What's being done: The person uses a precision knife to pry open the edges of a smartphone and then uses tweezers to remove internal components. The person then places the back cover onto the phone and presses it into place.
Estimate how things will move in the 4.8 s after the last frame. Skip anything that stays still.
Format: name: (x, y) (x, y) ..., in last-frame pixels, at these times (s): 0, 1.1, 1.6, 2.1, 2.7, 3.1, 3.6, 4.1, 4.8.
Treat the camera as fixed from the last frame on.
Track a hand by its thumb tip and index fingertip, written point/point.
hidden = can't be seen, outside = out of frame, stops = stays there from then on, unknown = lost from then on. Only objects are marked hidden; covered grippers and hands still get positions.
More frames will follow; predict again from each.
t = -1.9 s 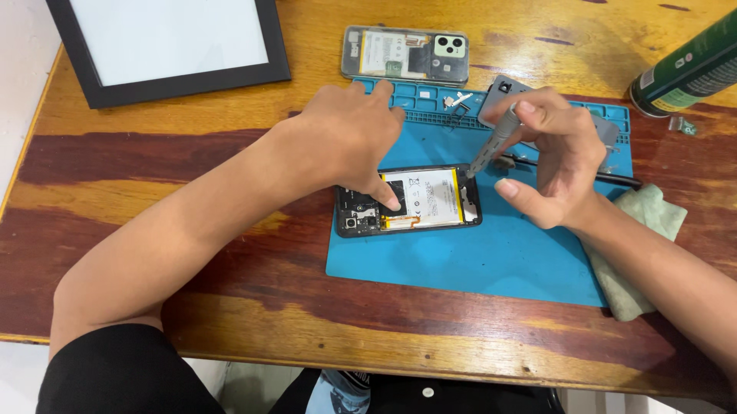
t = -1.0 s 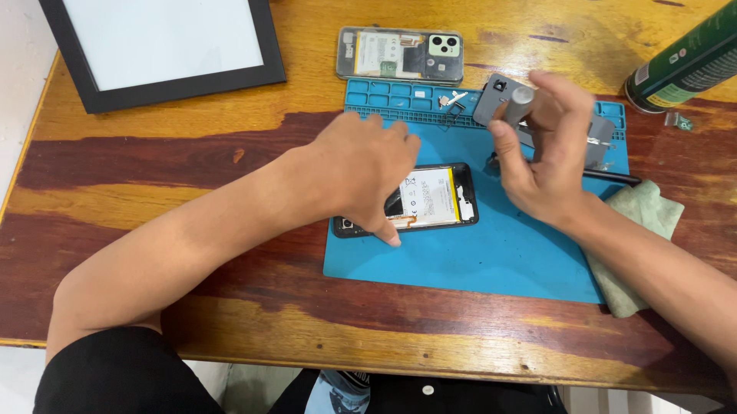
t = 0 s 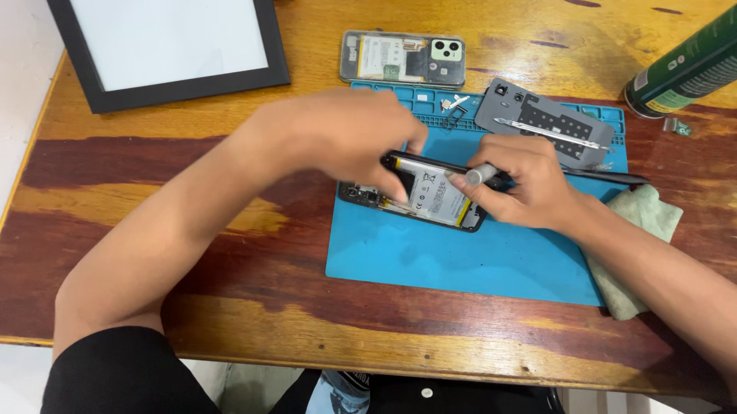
opened black smartphone with exposed battery: (415, 191) (424, 189) (434, 182) (449, 105) (411, 117) (435, 133) (441, 132) (445, 146) (444, 151)
silver precision screwdriver: (484, 175) (498, 146) stops
black cleaning brush: (582, 174) (546, 172) (530, 112) (542, 117) (535, 104) (546, 97) (498, 147) (497, 166) (555, 91)
left hand: (395, 202)/(399, 158) (371, 225)/(397, 154) (378, 201)/(414, 128) (423, 60)/outside (359, 63)/(450, 110) (375, 70)/(481, 129) (389, 68)/(484, 126) (407, 71)/(490, 129) (406, 82)/(491, 140)
right hand: (456, 184)/(476, 182) (557, 181)/(561, 167) (504, 158)/(514, 132) (500, 139)/(503, 156) (539, 91)/(529, 114) (551, 81)/(554, 106) (499, 154)/(498, 145) (492, 159)/(513, 163) (552, 88)/(585, 114)

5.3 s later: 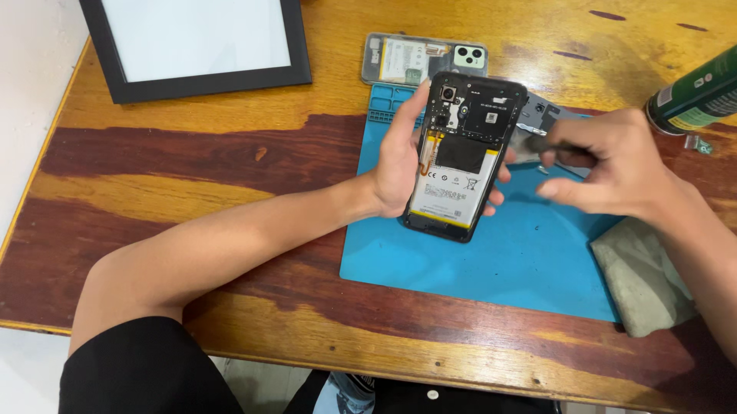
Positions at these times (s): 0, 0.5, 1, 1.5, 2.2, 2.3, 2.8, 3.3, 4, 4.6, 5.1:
opened black smartphone with exposed battery: (464, 158) (453, 168) (441, 162) (446, 166) (425, 165) (444, 179) (465, 203) (461, 213) (457, 170) (464, 182) (474, 190)
black cleaning brush: (562, 147) (559, 125) (522, 158) (546, 177) stops
metal precision knife: (534, 130) (534, 130) (534, 130) (567, 139) (578, 158) (581, 165) (581, 233) (590, 255) (584, 216) (692, 171) (634, 134)
left hand: (420, 83)/(511, 136) (467, 128)/(482, 135) (457, 111)/(451, 141) (461, 115)/(462, 142) (436, 91)/(451, 148) (457, 116)/(470, 154) (507, 173)/(507, 189) (506, 182)/(492, 211) (465, 107)/(488, 137) (427, 103)/(500, 123) (428, 116)/(525, 162)
right hand: (533, 171)/(560, 164) (543, 144)/(546, 117) (514, 174)/(513, 157) (567, 145)/(567, 132) (543, 164)/(549, 106) (532, 185)/(527, 128) (537, 203)/(508, 189) (519, 216)/(530, 201) (529, 185)/(533, 163) (621, 181)/(581, 169) (559, 153)/(542, 141)

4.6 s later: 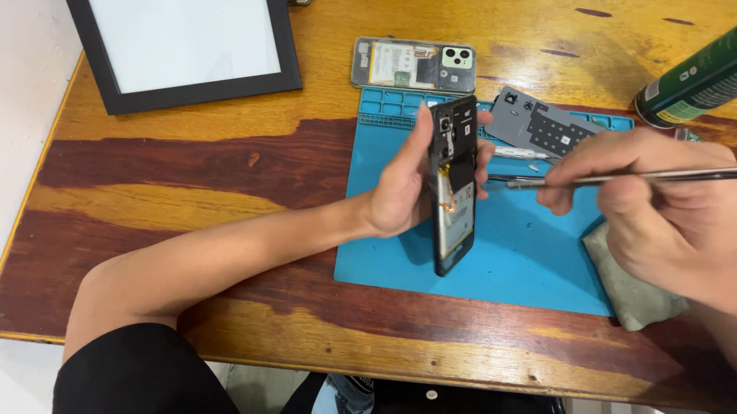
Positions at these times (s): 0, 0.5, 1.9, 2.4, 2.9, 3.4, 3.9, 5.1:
opened black smartphone with exposed battery: (454, 184) (464, 192) (474, 201) (472, 201) (475, 199) (474, 199) stops
metal precision knife: (633, 178) (595, 142) (600, 153) (598, 147) (598, 138) (591, 128) (591, 126) (599, 107)
left hand: (415, 107)/(488, 124) (416, 120)/(513, 163) (436, 144)/(524, 177) (432, 142)/(525, 169) (434, 134)/(522, 182) (438, 134)/(514, 182) (435, 138)/(512, 184) (439, 136)/(511, 189)
right hand: (603, 181)/(566, 170) (544, 153)/(528, 142) (540, 160)/(525, 157) (539, 159)/(525, 151) (555, 149)/(543, 141) (542, 144)/(527, 142) (545, 142)/(528, 148) (557, 137)/(533, 154)

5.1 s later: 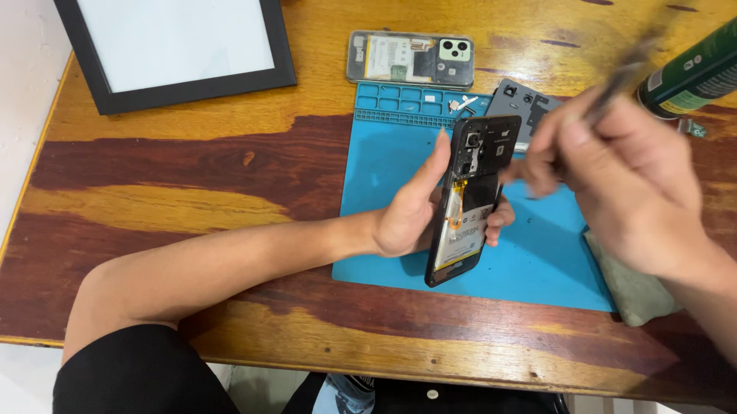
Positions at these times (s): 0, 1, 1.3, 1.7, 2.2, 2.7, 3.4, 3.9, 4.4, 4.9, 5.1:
metal precision knife: (601, 101) (521, 229) (515, 243) (509, 264) (527, 244) (600, 142) (617, 122) (604, 118) (582, 122) (559, 167) (524, 193)
left hand: (437, 132)/(510, 185) (463, 168)/(496, 175) (474, 170)/(506, 177) (462, 152)/(503, 169) (465, 146)/(463, 181) (472, 151)/(499, 159) (484, 169)/(499, 184) (483, 165)/(503, 182) (477, 162)/(505, 183) (484, 161)/(496, 185) (479, 160)/(495, 169)
right hand: (558, 132)/(533, 149) (494, 205)/(504, 179) (506, 205)/(516, 189) (509, 261)/(519, 222) (535, 259)/(541, 237) (543, 190)/(556, 175) (565, 150)/(552, 148) (549, 156)/(537, 154) (527, 177)/(519, 178) (534, 189)/(530, 179) (513, 211)/(515, 188)

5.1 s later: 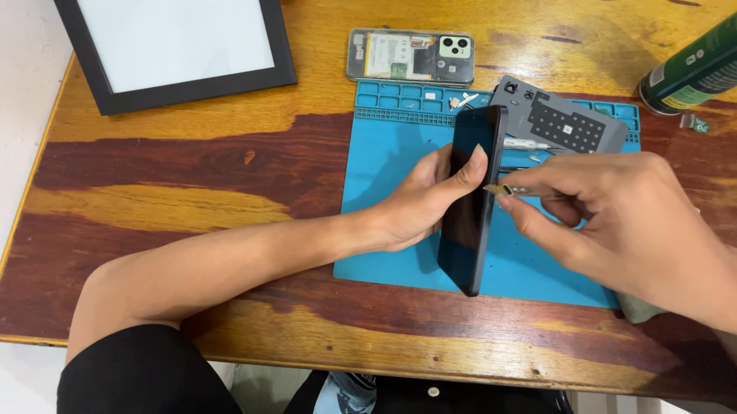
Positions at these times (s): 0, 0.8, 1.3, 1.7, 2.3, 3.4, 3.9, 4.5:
metal precision knife: (525, 190) (609, 127) (616, 129) (613, 122) (605, 119) stops
left hand: (479, 157)/(495, 166) (482, 160)/(499, 165) (491, 166)/(504, 183) (489, 165)/(506, 182) (486, 159)/(500, 183) (486, 158)/(496, 186) (486, 156)/(503, 181) (487, 156)/(503, 179)
right hand: (514, 208)/(516, 185) (576, 162)/(551, 170) (565, 155)/(551, 153) (556, 155)/(543, 152) (546, 158)/(533, 151) (540, 155)/(530, 154) (536, 163)/(527, 163) (534, 163)/(525, 163)

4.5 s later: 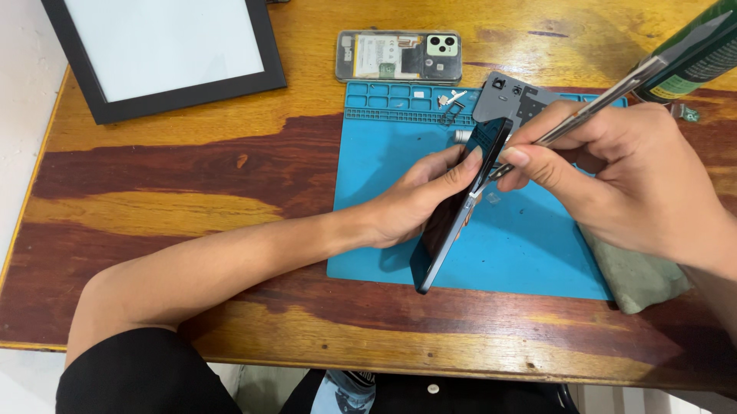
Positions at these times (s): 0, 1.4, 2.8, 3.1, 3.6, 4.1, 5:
opened black smartphone with exposed battery: (461, 205) (460, 205) (439, 198) (439, 197) (437, 193) (387, 138) (384, 123)
metal precision knife: (583, 115) (575, 121) (585, 94) (581, 89) (568, 99) (509, 177) (473, 199)
left hand: (473, 155)/(493, 177) (471, 156)/(491, 176) (458, 146)/(498, 168) (457, 146)/(503, 165) (447, 142)/(496, 164) (342, 71)/(439, 82) (340, 57)/(439, 70)
right hand: (519, 160)/(510, 161) (509, 176)/(498, 174) (535, 132)/(532, 131) (535, 132)/(533, 126) (545, 141)/(552, 150) (508, 212)/(502, 189) (468, 210)/(463, 195)

